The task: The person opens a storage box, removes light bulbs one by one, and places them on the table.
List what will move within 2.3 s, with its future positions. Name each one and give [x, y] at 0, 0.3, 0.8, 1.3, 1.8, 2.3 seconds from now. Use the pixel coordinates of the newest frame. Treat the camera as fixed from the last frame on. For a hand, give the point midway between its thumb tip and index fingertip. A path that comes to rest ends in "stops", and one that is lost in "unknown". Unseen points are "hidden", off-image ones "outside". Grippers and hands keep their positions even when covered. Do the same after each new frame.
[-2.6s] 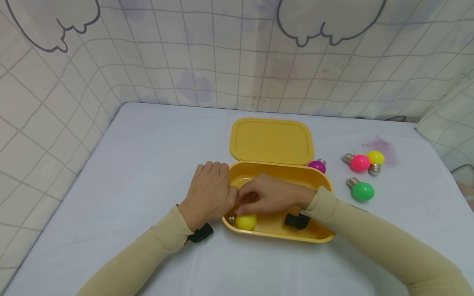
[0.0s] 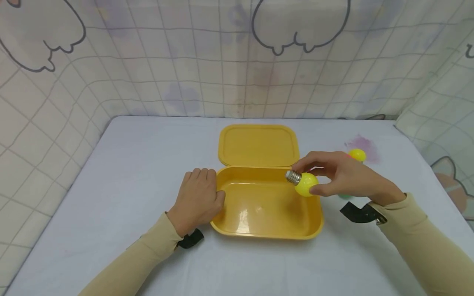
yellow light bulb: [304, 183] [325, 173] [347, 169] [359, 171] [363, 175] [362, 180]
right hand: [299, 180] [320, 170] [340, 164] [352, 166] [355, 170] [353, 174]

